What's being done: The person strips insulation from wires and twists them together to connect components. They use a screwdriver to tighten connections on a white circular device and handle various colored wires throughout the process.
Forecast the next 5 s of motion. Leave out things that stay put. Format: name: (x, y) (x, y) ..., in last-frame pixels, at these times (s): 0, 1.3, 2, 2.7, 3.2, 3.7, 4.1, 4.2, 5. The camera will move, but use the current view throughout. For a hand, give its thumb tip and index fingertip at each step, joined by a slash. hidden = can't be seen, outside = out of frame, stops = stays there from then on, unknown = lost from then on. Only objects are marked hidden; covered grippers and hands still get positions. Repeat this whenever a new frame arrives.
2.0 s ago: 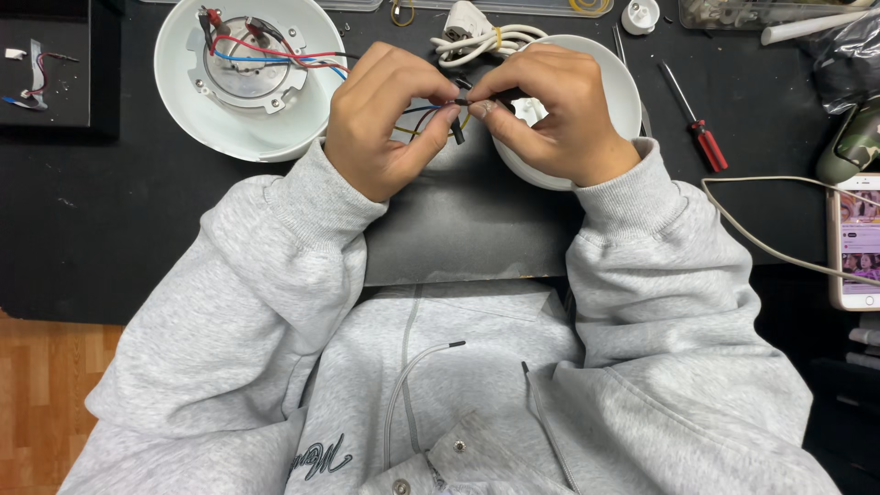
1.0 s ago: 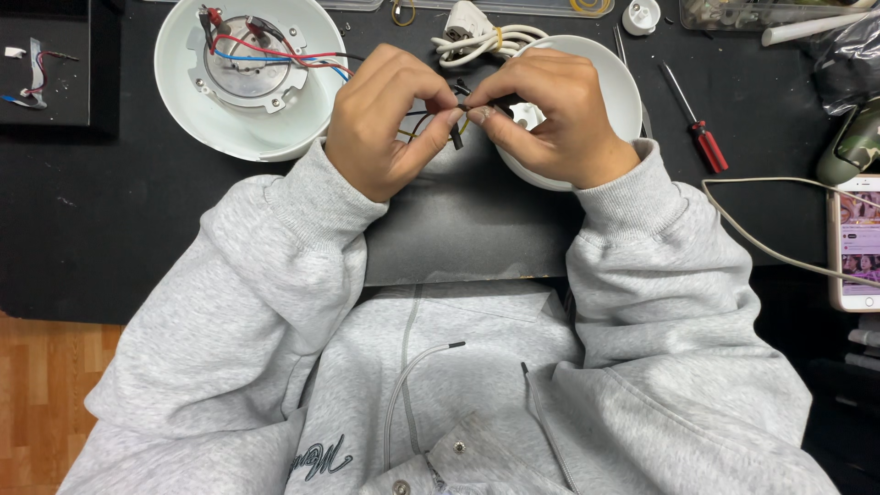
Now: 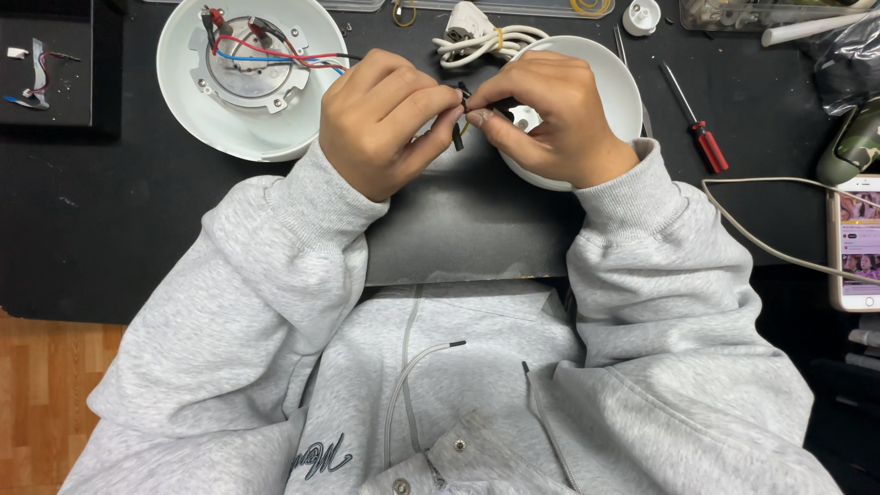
left hand: (457, 98)/(454, 98) (463, 106)/(466, 105) (459, 104)/(465, 109) (457, 98)/(468, 92) (457, 96)/(462, 97) (435, 72)/(456, 96) (438, 80)/(453, 93) (441, 83)/(453, 94) (467, 101)/(466, 95)

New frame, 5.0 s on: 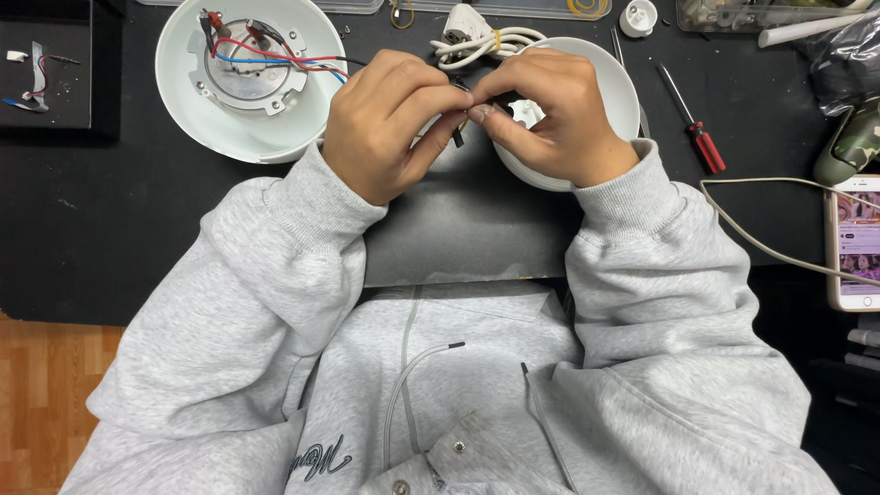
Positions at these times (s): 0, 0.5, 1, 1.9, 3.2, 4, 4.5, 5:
bundle of colored wires with black connectors: (461, 118) (459, 119) (459, 115) (457, 105) (459, 128) (457, 122) (456, 146) (461, 151)
left hand: (465, 102)/(464, 97) (464, 102)/(457, 104) (464, 103)/(460, 92) (439, 83)/(456, 72) (460, 106)/(460, 110) (457, 109)/(447, 112) (460, 104)/(448, 113) (442, 163)/(454, 138)
right hand: (469, 102)/(476, 104) (470, 103)/(473, 108) (468, 101)/(473, 103) (459, 111)/(471, 87) (462, 123)/(474, 118) (461, 106)/(470, 106) (675, 23)/(676, 27) (647, 97)/(633, 77)

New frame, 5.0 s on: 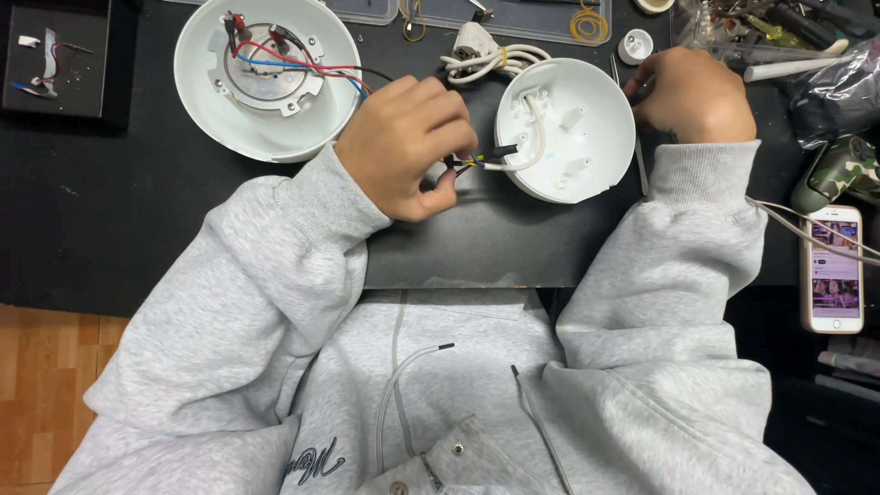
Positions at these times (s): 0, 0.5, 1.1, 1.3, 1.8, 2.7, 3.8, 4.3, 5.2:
bundle of colored wires with black connectors: (466, 162) (470, 144) (465, 124) (459, 115) (466, 117) (471, 123) (470, 122) (473, 124) (470, 131)
metal tweezers: (635, 129) (662, 29) (574, 75) (535, 92) (533, 122) (574, 103) (544, 129) stops
left hand: (447, 172)/(461, 150) (466, 142)/(462, 136) (460, 118)/(459, 118) (454, 108)/(451, 110) (460, 110)/(459, 110) (475, 143)/(473, 114) (464, 132)/(464, 113) (469, 128)/(465, 100) (469, 136)/(482, 85)
right hand: (640, 121)/(627, 102) (666, 50)/(660, 36) (564, 71)/(549, 77) (519, 104)/(535, 97) (479, 126)/(524, 134) (504, 103)/(552, 128) (479, 126)/(532, 143) (479, 128)/(533, 147) (484, 126)/(529, 154)

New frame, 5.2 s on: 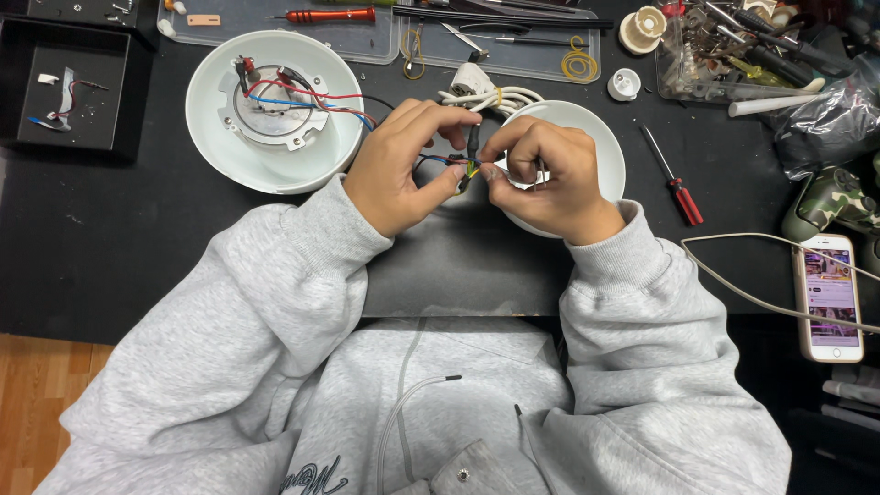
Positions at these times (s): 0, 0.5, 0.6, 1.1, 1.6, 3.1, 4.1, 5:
metal tweezers: (539, 170) (543, 163) (543, 161) (549, 155) (544, 158) (526, 155) stops
left hand: (467, 167)/(479, 120) (463, 166)/(470, 146) (470, 174)/(470, 148) (478, 188)/(463, 153) (461, 165)/(457, 155) (450, 162)/(466, 161) (463, 150)/(463, 146) (462, 152)/(459, 144)
right hand: (481, 157)/(525, 185) (484, 153)/(530, 177) (485, 151)/(532, 175) (488, 143)/(538, 167) (486, 143)/(533, 170) (486, 143)/(521, 166) (480, 148)/(513, 172) (480, 148)/(515, 172)

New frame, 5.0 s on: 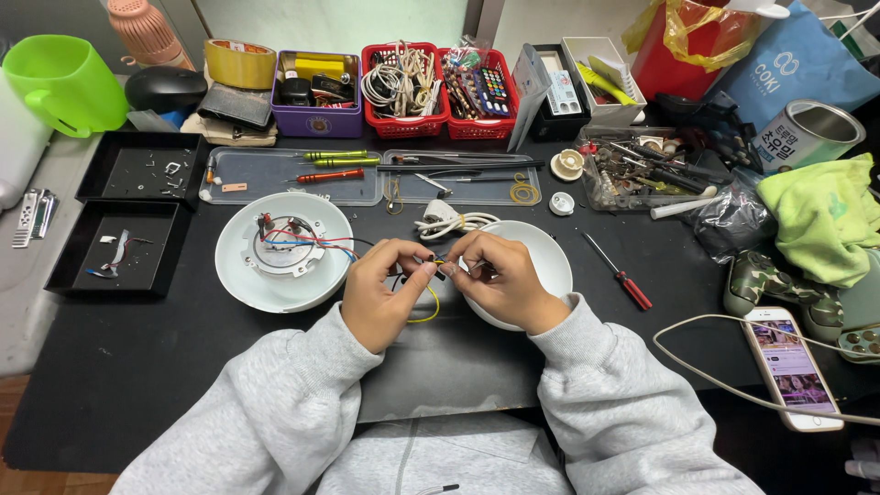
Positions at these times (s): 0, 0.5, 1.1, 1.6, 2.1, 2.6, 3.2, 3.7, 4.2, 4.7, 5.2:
metal tweezers: (480, 267) (479, 243) (479, 253) (481, 246) (495, 258) (505, 255) (508, 259) (503, 271) stops
left hand: (433, 265)/(429, 260) (425, 255)/(425, 247) (419, 246)/(432, 241) (419, 251)/(425, 240) (436, 268)/(434, 258) (441, 274)/(434, 266) (440, 273)/(436, 268) (426, 257)/(424, 244) (416, 256)/(427, 239) stops
right hand: (447, 260)/(476, 277) (484, 236)/(473, 253) (451, 251)/(454, 255) (456, 242)/(456, 242) (461, 260)/(462, 256) (464, 261)/(460, 251) (465, 260)/(468, 265) (455, 287)/(461, 283) (453, 264)/(461, 261) stops

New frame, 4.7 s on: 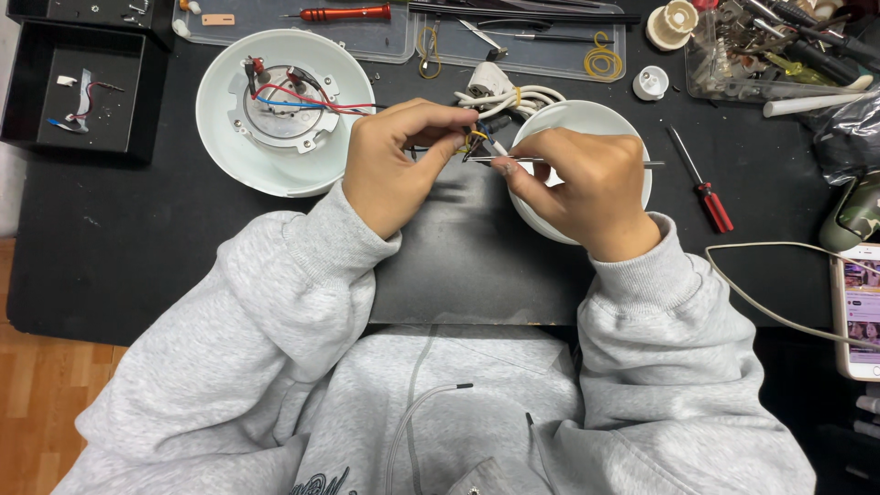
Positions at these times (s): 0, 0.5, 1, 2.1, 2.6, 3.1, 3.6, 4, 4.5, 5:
metal tweezers: (565, 161) (564, 166) (553, 205) (558, 161) (560, 161) (560, 161) (578, 151) (570, 158) stops
left hand: (462, 134)/(474, 116) (460, 133)/(471, 110) (463, 131)/(468, 105) (471, 136)/(472, 116) (474, 143)/(471, 121) (475, 146)/(472, 124) (471, 137)/(467, 126) stops
right hand: (504, 151)/(515, 154) (508, 154)/(521, 152) (493, 185)/(500, 190) (516, 137)/(518, 138) (513, 139)/(516, 138) (512, 140)/(514, 141) (533, 140)/(538, 134) (520, 144)/(525, 140) (514, 143)/(533, 155) (514, 140)/(531, 151)

